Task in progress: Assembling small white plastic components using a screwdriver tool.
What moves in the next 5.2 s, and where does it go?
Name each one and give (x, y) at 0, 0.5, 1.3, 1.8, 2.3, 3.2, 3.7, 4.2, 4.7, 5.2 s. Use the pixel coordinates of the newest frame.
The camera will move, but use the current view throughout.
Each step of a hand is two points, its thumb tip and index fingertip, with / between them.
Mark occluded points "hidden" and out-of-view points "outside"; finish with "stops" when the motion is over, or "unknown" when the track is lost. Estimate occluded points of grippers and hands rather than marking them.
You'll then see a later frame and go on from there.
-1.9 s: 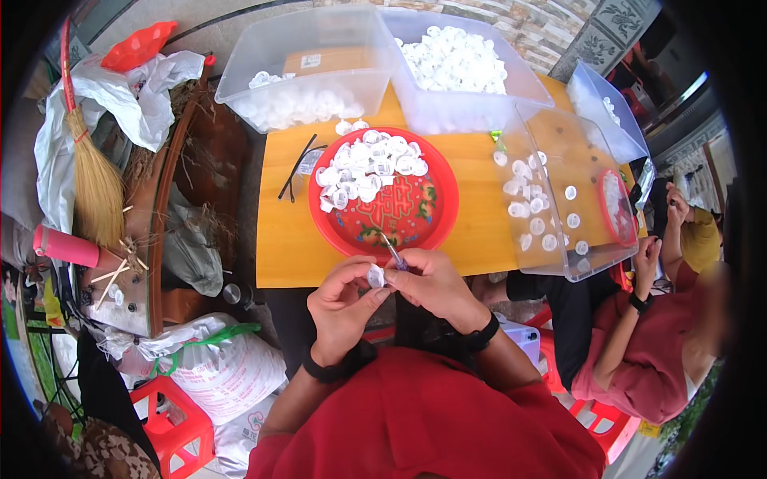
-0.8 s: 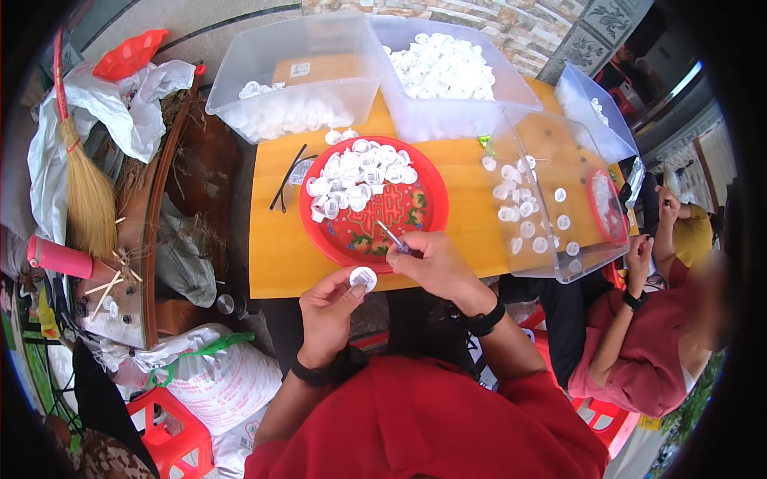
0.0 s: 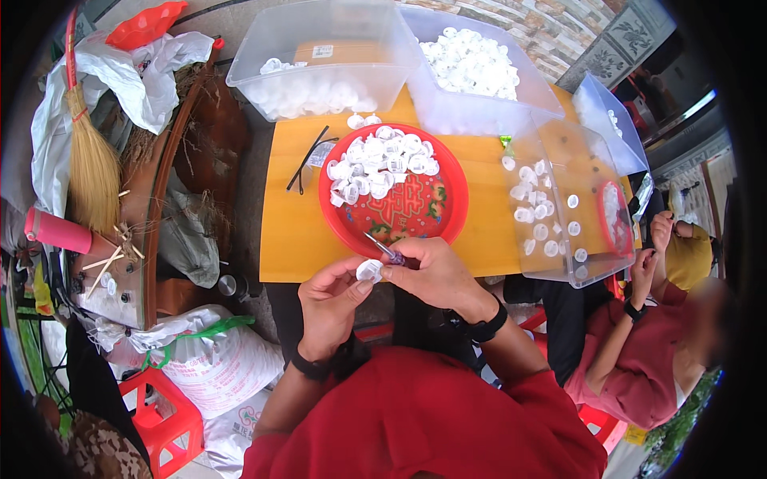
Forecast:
small purple-handled screwdriver: (387, 251) (397, 291) (404, 294) (408, 290) (409, 282) (404, 285) stops
round white plastic component: (369, 272) (369, 275) (379, 280) (382, 280) (384, 274) (387, 279) (388, 282) (380, 276) (385, 282) (378, 268)
left hand: (368, 285)/(362, 258) (370, 291)/(365, 267) (381, 292)/(377, 270) (381, 290)/(379, 267) (381, 285)/(378, 262) (387, 289)/(384, 268) (389, 292)/(389, 276) (381, 288)/(377, 261) (385, 293)/(388, 274) (381, 283)/(374, 258)
right hand: (383, 269)/(387, 271) (412, 310)/(397, 279) (417, 309)/(405, 272) (421, 305)/(397, 273) (429, 303)/(414, 277) (433, 314)/(420, 277) (428, 311)/(422, 284) (434, 309)/(421, 277) (430, 312)/(426, 288) (413, 300)/(407, 277)

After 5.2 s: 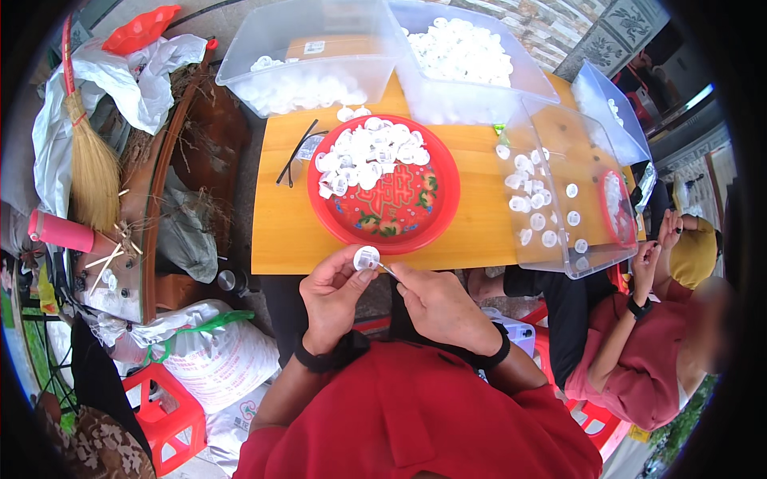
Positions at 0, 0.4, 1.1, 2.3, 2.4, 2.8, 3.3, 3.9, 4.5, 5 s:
round white plastic component: (367, 257) (368, 258) (364, 254) (367, 258) (367, 258) (367, 260) (369, 262) (382, 276) (373, 266) (376, 271)
left hand: (370, 273)/(363, 247) (374, 274)/(366, 249) (370, 270)/(359, 250) (373, 273)/(366, 256) (371, 273)/(365, 256) (369, 275)/(363, 260) (362, 276)/(361, 252) (376, 283)/(379, 266) (371, 280)/(369, 256) (374, 283)/(374, 260)
right hand: (402, 290)/(396, 266) (396, 296)/(391, 266) (392, 302)/(391, 265) (404, 310)/(396, 267) (402, 312)/(395, 267) (404, 310)/(392, 270) (418, 304)/(398, 267) (421, 307)/(420, 291) (431, 304)/(410, 268) (428, 303)/(407, 268)

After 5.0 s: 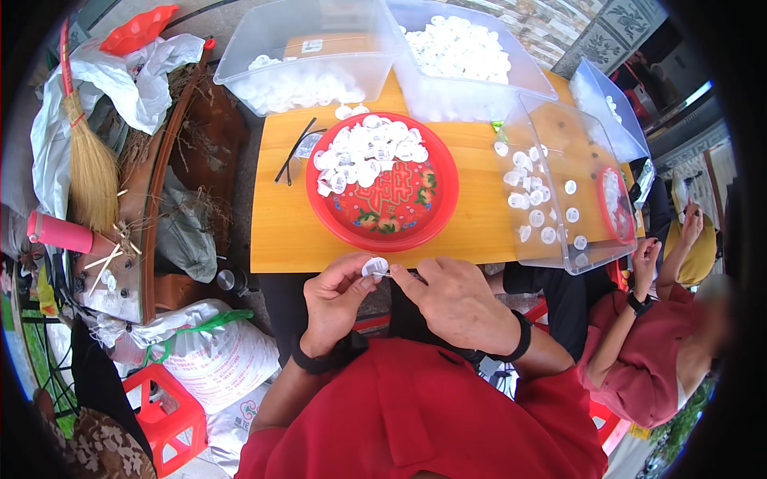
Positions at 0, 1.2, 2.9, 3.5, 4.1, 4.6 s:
round white plastic component: (375, 268) (376, 270) (367, 262) (366, 260) (379, 266) (362, 259)
left hand: (373, 281)/(372, 258) (372, 279)/(374, 262) (366, 273)/(364, 251) (367, 272)/(365, 254) (374, 276)/(376, 255) (357, 271)/(353, 248)
right hand: (427, 300)/(406, 265) (415, 303)/(417, 290) (416, 298)/(403, 262) (410, 296)/(399, 264) (421, 296)/(410, 274) (420, 295)/(402, 265)

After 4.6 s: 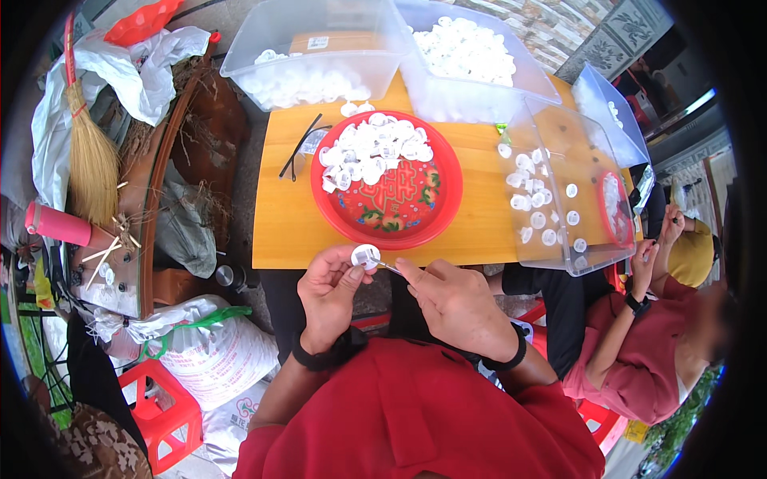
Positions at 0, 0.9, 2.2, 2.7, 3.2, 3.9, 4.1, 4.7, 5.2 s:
small purple-handled screwdriver: (391, 268) (400, 255) (397, 181) (400, 226) (400, 230) (397, 245) (406, 265) (401, 275) (403, 273)
round white plastic component: (366, 256) (383, 262) hidden hidden hidden hidden hidden hidden hidden
round white plastic component: hidden hidden hidden (391, 239) (387, 260) (372, 251) stops
left hand: (360, 268)/(357, 245) (374, 271)/(373, 252) (367, 270)/(371, 249) (394, 258)/(390, 229) (372, 260)/(389, 253) (368, 265)/(365, 233) (361, 264)/(360, 234) (365, 266)/(366, 241) unknown
right hand: (423, 293)/(407, 262) (389, 271)/(398, 267) (410, 199)/(413, 192) (397, 246)/(395, 248) (398, 252)/(397, 252) (394, 264)/(391, 254) (413, 283)/(405, 253) (412, 293)/(400, 263) (413, 292)/(395, 265)

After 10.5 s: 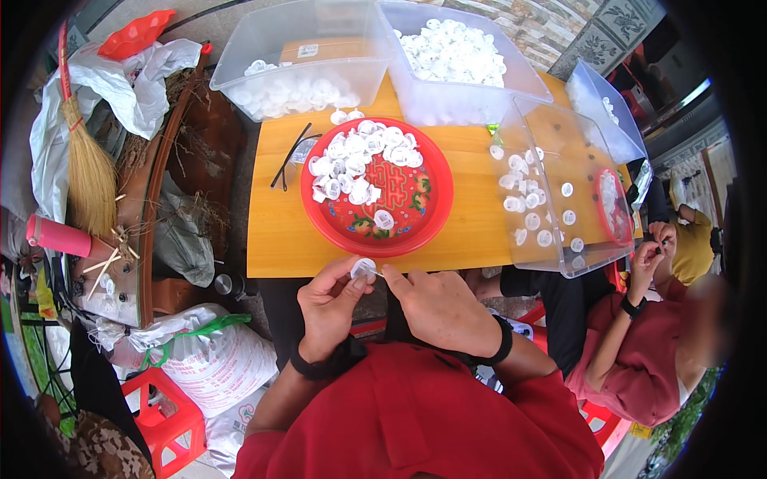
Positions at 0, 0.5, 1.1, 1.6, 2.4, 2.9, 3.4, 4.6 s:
small purple-handled screwdriver: (380, 274) (382, 273) (387, 281) (379, 276) (389, 278) (386, 274) (382, 270) (358, 275)
round white plastic component: (363, 269) (365, 269) (368, 262) (368, 264) (372, 269) (374, 274) (357, 259) (330, 265)
left hand: (362, 279)/(361, 258) (364, 278)/(365, 259) (369, 277)/(364, 253) (370, 278)/(366, 257) (371, 280)/(370, 258) (371, 281)/(372, 263) (357, 270)/(355, 248) (330, 276)/(326, 256)
right hand: (411, 300)/(402, 273) (409, 298)/(402, 272) (397, 299)/(385, 271) (406, 309)/(395, 274) (416, 298)/(406, 275) (416, 306)/(399, 271) (406, 294)/(399, 266) (378, 295)/(376, 275)

